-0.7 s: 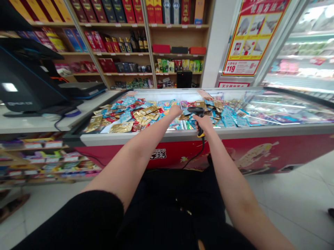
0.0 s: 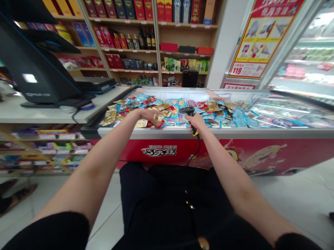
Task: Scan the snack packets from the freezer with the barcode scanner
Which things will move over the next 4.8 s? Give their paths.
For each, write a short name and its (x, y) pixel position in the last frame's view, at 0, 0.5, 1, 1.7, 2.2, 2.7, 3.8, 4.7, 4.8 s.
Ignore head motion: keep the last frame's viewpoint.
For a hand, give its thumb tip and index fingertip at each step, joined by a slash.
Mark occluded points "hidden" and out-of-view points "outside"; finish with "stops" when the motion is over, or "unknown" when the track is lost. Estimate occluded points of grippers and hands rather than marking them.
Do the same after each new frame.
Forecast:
black and yellow barcode scanner: (190, 115) (190, 114) (193, 112) (197, 110) (199, 110) (210, 111) (216, 114) (184, 116) (185, 116)
red snack packet: (156, 124) (166, 116) (177, 110) (182, 108) (186, 108) (199, 107) (212, 104) (206, 104) (206, 104)
gold snack packet: (141, 124) (141, 124) (141, 124) (141, 124) (141, 124) (141, 124) (141, 124) (154, 124) (153, 124)
left hand: (160, 125)/(164, 115) (171, 122)/(168, 113) (173, 114)/(174, 110) (183, 110)/(181, 108) (184, 111)/(183, 108) (198, 108)/(194, 108) (203, 109)/(203, 104) (155, 127)/(155, 120) (153, 128)/(152, 122)
right hand: (184, 117)/(187, 119) (185, 117)/(187, 120) (187, 115)/(190, 117) (191, 112)/(194, 114) (192, 112)/(196, 114) (202, 112)/(206, 116) (210, 115)/(213, 119) (179, 119)/(182, 122) (179, 119)/(183, 122)

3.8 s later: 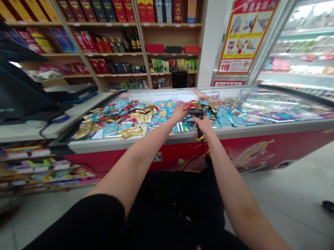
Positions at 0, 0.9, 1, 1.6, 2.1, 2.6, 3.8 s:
black and yellow barcode scanner: (198, 117) (165, 122) (165, 122) (173, 120) (178, 117) (176, 118) (181, 114)
red snack packet: (190, 107) (183, 108) stops
gold snack packet: (132, 132) (135, 132) (135, 132) (160, 122) (163, 118) (163, 119) (165, 112)
left hand: (187, 111)/(188, 106) (136, 136)/(136, 127) (134, 137)/(133, 131) (153, 129)/(151, 119) (159, 117)/(156, 115) (157, 117)/(155, 115) (160, 111)/(159, 108)
right hand: (192, 118)/(195, 122) (160, 125)/(163, 128) (159, 125)/(164, 128) (167, 123)/(170, 126) (172, 121)/(174, 123) (171, 121)/(173, 124) (176, 117)/(178, 120)

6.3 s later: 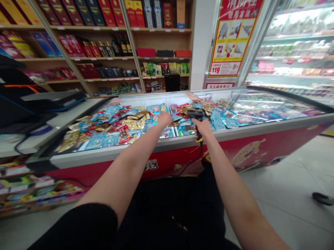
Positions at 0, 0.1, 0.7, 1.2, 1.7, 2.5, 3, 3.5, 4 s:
black and yellow barcode scanner: (198, 118) (192, 118) (170, 124) (165, 124) (164, 125) (168, 124) (191, 120) (210, 117) (204, 118)
blue snack packet: hidden (161, 131) (151, 128) (146, 122) (146, 121) hidden hidden (196, 108) (195, 109)
right hand: (192, 120)/(194, 123) (187, 120)/(189, 123) (164, 126)/(167, 129) (159, 127)/(163, 132) (158, 128)/(162, 131) (162, 127)/(166, 131) (185, 122)/(189, 126) (202, 118)/(206, 122) (198, 119)/(201, 121)

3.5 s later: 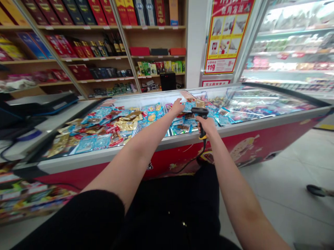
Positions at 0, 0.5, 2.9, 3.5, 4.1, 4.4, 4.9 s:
black and yellow barcode scanner: (202, 116) (197, 116) (164, 121) (165, 122) (165, 120) (165, 119) (160, 118)
gold snack packet: hidden hidden (146, 123) (150, 125) (156, 123) (154, 123) (147, 122)
left hand: (184, 106)/(183, 98) (191, 132)/(183, 112) (140, 116)/(138, 113) (156, 131)/(155, 122) (157, 129)/(156, 120) (153, 122)/(153, 119) (144, 120)/(141, 122)
right hand: (195, 117)/(199, 121) (191, 118)/(194, 120) (158, 122)/(163, 125) (160, 121)/(163, 123) (162, 118)/(163, 121) (160, 116)/(163, 121) (155, 120)/(159, 121)

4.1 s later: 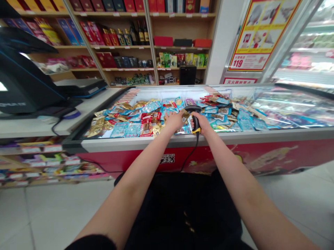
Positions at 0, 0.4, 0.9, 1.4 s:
gold snack packet: (184, 117) (182, 117) (176, 114) (175, 113)
left hand: (183, 123)/(182, 114) (180, 115)/(180, 113) (171, 112)/(169, 114) (171, 113)/(170, 113)
right hand: (191, 112)/(192, 116) (191, 110)/(193, 115) (186, 113)/(190, 115) (181, 119)/(187, 121)

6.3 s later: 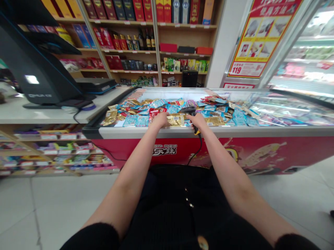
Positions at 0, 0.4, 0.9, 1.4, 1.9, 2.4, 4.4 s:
left hand: (168, 126)/(169, 119) (170, 115)/(169, 112) (170, 114)/(170, 111) (169, 114)/(170, 110) (169, 114)/(170, 110) (169, 114)/(170, 110) (171, 110)/(171, 108)

